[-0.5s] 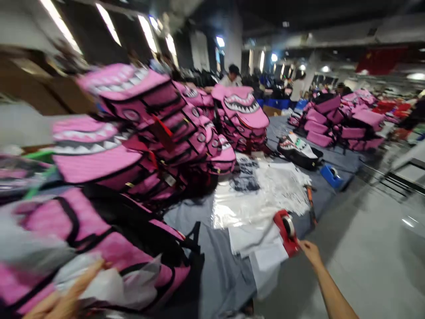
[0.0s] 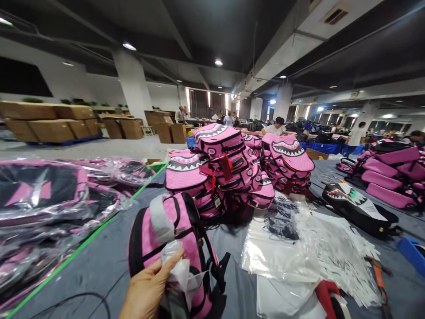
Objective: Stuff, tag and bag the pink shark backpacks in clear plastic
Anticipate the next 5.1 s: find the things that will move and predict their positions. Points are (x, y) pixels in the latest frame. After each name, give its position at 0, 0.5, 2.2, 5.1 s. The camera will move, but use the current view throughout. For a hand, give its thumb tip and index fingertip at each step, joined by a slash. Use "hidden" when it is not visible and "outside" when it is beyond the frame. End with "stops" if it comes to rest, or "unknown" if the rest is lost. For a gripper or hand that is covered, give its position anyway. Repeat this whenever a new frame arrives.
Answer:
pink shark backpack: (174, 257) (156, 264) (151, 271) (165, 262)
white tissue wrap: (181, 269) (170, 271) (172, 267) (175, 269)
left hand: (190, 250)/(184, 258) (178, 255)/(179, 269) (171, 243)/(176, 262) (166, 197)/(180, 191)

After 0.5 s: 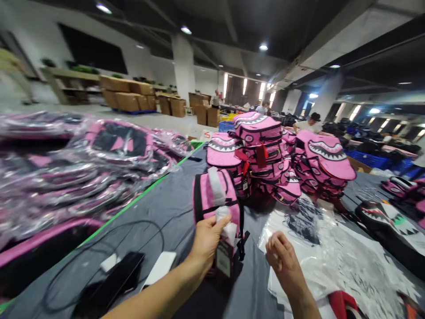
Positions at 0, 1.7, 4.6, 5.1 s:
pink shark backpack: (218, 217) (209, 221) (214, 220) (221, 237)
left hand: (236, 216)/(230, 227) (225, 206)/(227, 222) (226, 171)/(232, 169) unknown
right hand: (275, 241)/(274, 255) (222, 217)/(230, 216) (183, 303)/(184, 268) unknown

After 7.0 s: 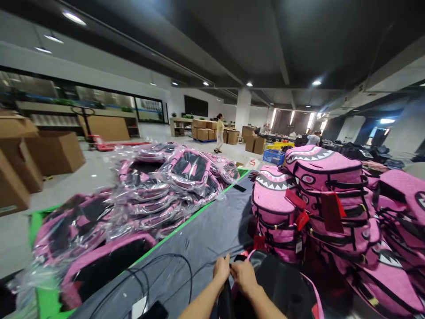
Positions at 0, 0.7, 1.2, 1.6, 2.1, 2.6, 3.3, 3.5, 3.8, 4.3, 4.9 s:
pink shark backpack: (276, 297) (275, 303) outside outside outside outside outside outside outside outside outside
left hand: (234, 249)/(232, 257) (257, 244)/(252, 248) (277, 260)/(273, 262) (286, 271)/(288, 263) (334, 316)/(353, 305) outside outside outside outside (279, 269)/(277, 252) (271, 292)/(269, 282)
right hand: (235, 271)/(234, 277) (258, 240)/(254, 241) outside (311, 282)/(313, 284) (356, 294)/(358, 292) outside (330, 291)/(339, 289) (305, 286)/(309, 278) (303, 283)/(308, 271) (303, 290)/(302, 274) (291, 306)/(292, 297)

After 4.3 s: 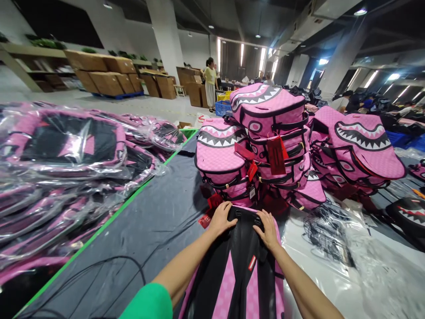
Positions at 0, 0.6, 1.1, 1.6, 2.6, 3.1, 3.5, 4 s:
pink shark backpack: (236, 270) (234, 292) (232, 280) (230, 279) (232, 285) (232, 290) (232, 295) (225, 318)
left hand: (236, 218)/(233, 205) (231, 236)/(229, 229) (247, 244)/(239, 226) (243, 239)/(232, 223) outside (227, 303)/(233, 279) (226, 304)/(233, 280) (221, 305)/(223, 276)
right hand: (256, 224)/(255, 213) (249, 236)/(249, 230) (249, 229)/(250, 223) (259, 222)/(258, 215) (239, 290)/(236, 271) outside outside (236, 278)/(241, 256)

